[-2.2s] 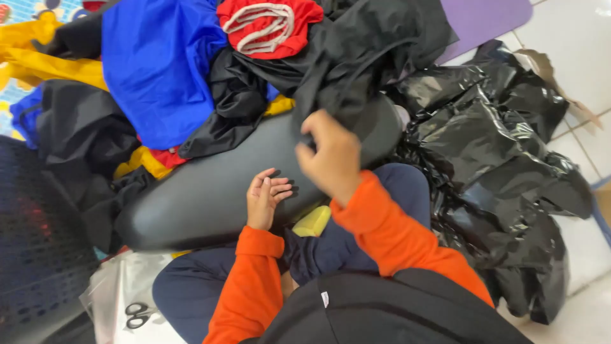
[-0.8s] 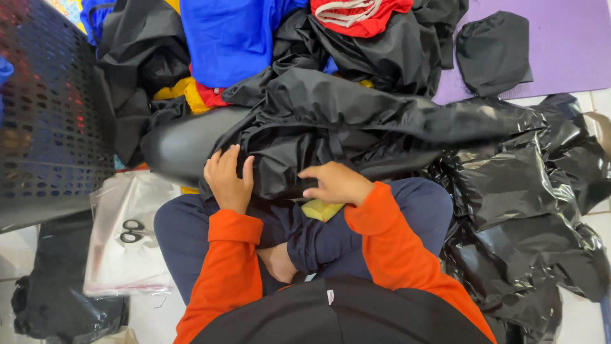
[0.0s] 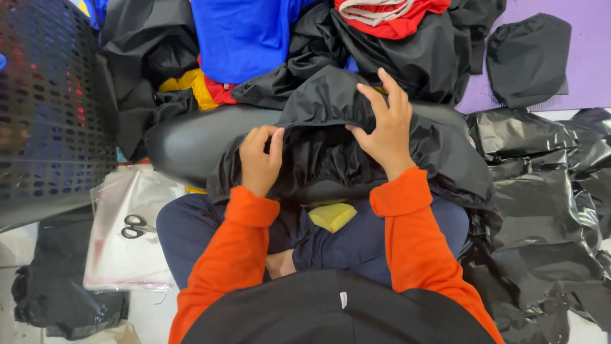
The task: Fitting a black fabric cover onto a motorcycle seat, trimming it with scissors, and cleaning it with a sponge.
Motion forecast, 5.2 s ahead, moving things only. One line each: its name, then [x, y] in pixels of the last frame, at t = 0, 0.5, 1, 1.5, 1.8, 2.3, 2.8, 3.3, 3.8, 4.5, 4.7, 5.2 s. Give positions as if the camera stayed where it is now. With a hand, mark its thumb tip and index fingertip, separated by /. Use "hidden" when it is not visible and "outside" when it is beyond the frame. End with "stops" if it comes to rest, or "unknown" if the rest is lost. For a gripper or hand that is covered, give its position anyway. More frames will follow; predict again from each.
black fabric seat cover: [339, 143] [314, 142] [303, 146] [299, 142] [317, 145] [302, 152] [305, 155] [305, 154] [298, 148] [298, 148] [294, 144] [291, 139]
left hand: [279, 130]/[281, 137] [273, 122]/[271, 124] [269, 129]/[262, 125] [239, 105]/[224, 96] [317, 141]/[308, 116] [308, 143]/[314, 138] [309, 146]/[312, 144] [305, 146]/[311, 146] [301, 127]/[286, 140] [269, 117]/[255, 132] [269, 119]/[254, 133] [254, 109]/[248, 105]
right hand: [350, 125]/[361, 88] [347, 108]/[343, 122] [342, 125]/[340, 126] [347, 121]/[341, 114] [336, 131]/[337, 134] [312, 150]/[314, 130] [323, 119]/[313, 137] [317, 118]/[315, 137] [316, 138]/[319, 110] [361, 114]/[357, 131] [357, 107]/[356, 129] [335, 121]/[334, 120]

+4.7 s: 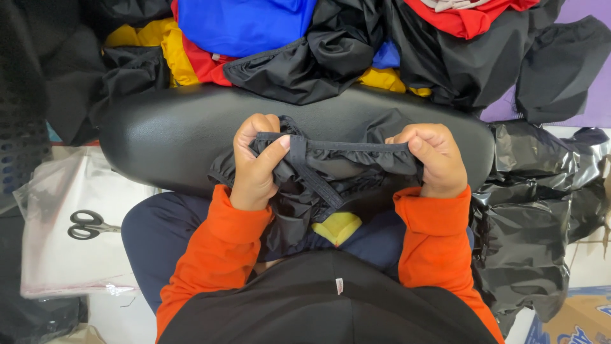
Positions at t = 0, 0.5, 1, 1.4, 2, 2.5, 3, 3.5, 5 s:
black fabric seat cover: [320, 172] [316, 165] [332, 141] [321, 163] [322, 161] [329, 137] [312, 162] [263, 156] [342, 200]
left hand: [289, 135]/[266, 150] [271, 122]/[265, 119] [329, 154]/[321, 150] [298, 148]/[294, 152] [292, 135]/[288, 142] [304, 176]/[298, 180] [205, 118]/[210, 109] [357, 204]/[356, 151] [225, 192]/[203, 168]
right hand: [406, 136]/[397, 158] [371, 143]/[367, 139] [371, 133]/[375, 140] [421, 140]/[411, 156] [433, 122]/[417, 143] [452, 103]/[445, 76] [412, 151]/[413, 147] [386, 163]/[398, 186] [455, 185]/[442, 208]

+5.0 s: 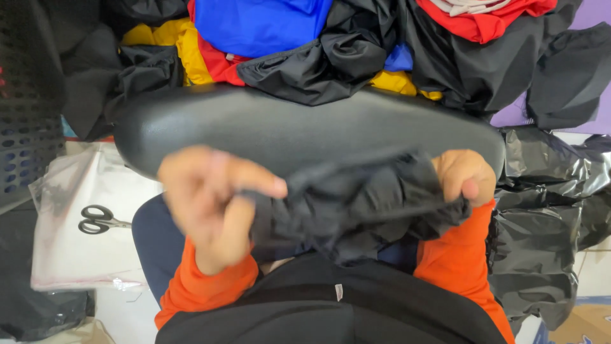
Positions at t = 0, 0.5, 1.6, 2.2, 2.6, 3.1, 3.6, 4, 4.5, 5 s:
black fabric seat cover: [353, 201] [339, 183] [336, 183] [328, 172] [324, 146] [321, 186] [332, 202] [333, 198] [323, 197] [321, 196]
left hand: [238, 191]/[219, 166] [230, 136]/[233, 119] [221, 136]/[212, 110] [212, 123]/[209, 108] [366, 249]/[366, 174] [335, 179]/[320, 181] [313, 185]/[295, 183] [310, 177]/[289, 173] [292, 171]/[271, 165] [302, 184]/[284, 190]
right hand: [467, 188]/[452, 211] [454, 133]/[446, 169] [453, 132]/[446, 165] [458, 155]/[423, 157] [384, 226]/[356, 184] [373, 191]/[372, 177] [390, 180]/[403, 172] [392, 169]/[397, 161] [397, 202]/[392, 153] [387, 184]/[386, 144]

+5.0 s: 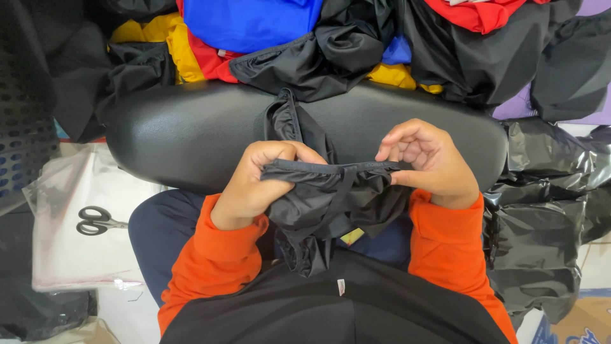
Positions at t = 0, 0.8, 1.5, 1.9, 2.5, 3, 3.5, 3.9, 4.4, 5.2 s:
black fabric seat cover: [320, 196] [150, 212] [333, 153] [310, 163] [315, 172] [337, 273] outside outside outside outside
black-handled scissors: [101, 222] [101, 222] [101, 222] [99, 251] outside [387, 313] outside outside outside outside
left hand: [299, 184]/[281, 190] [113, 291]/[66, 266] [314, 188]/[309, 181] [283, 189]/[285, 176] [323, 229]/[307, 216] [363, 341]/[341, 328] outside outside outside outside
right hand: [387, 182]/[387, 141] [326, 200]/[333, 198] [80, 267]/[71, 258] [116, 227]/[96, 219] outside/[64, 332] outside/[398, 319] outside outside outside outside

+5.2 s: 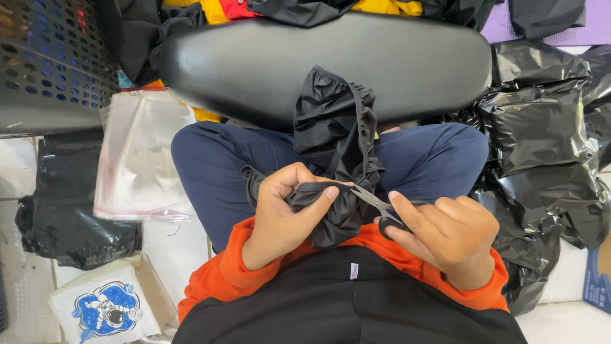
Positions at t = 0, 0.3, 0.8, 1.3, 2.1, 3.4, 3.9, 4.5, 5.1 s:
black fabric seat cover: [332, 153] [329, 152] [326, 152] [328, 151] [331, 159] [333, 159] [334, 165] [331, 221] [337, 241]
black-handled scissors: [384, 208] [380, 207] [378, 204] [391, 201] [417, 163] [426, 150] [409, 158] [364, 211] [371, 225]
left hand: [336, 187]/[317, 201] [330, 182]/[310, 198] [333, 181]/[318, 200] [329, 178]/[315, 195] [330, 178]/[316, 182] [337, 191]/[343, 178] [331, 194]/[344, 184] [323, 238]/[348, 237] [320, 251]/[345, 247]
right hand: [388, 225]/[396, 196] [384, 222]/[393, 195] [386, 218]/[385, 194] [386, 214]/[389, 189] [388, 192]/[398, 166] [407, 162]/[412, 142] [374, 158]/[383, 139] [347, 209]/[337, 192] [358, 245]/[341, 205]

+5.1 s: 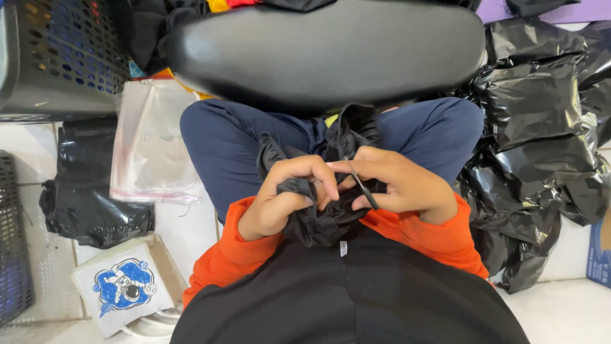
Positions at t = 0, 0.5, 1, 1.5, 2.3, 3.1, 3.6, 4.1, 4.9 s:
black fabric seat cover: [329, 196] [326, 188] [337, 150] [331, 148] [327, 161] [305, 178] [315, 156] [312, 167] [312, 170]
black-handled scissors: [363, 186] [368, 180] [364, 198] [420, 144] [392, 162] [410, 147] [383, 149] [392, 144] [404, 133]
left hand: [312, 200]/[335, 196] [287, 203]/[316, 190] [304, 199]/[311, 155] [329, 180]/[341, 147] [306, 198]/[335, 181] [248, 180]/[280, 162] [347, 187]/[346, 156] [298, 161]/[297, 149] [275, 149]/[277, 141]
right hand: [350, 203]/[333, 166] [355, 181]/[350, 163] [345, 180]/[343, 181] [386, 167]/[394, 128] [372, 147]/[380, 145] [371, 169]/[391, 153] [347, 174]/[361, 150] [351, 159]/[363, 133] [372, 151]/[385, 134]

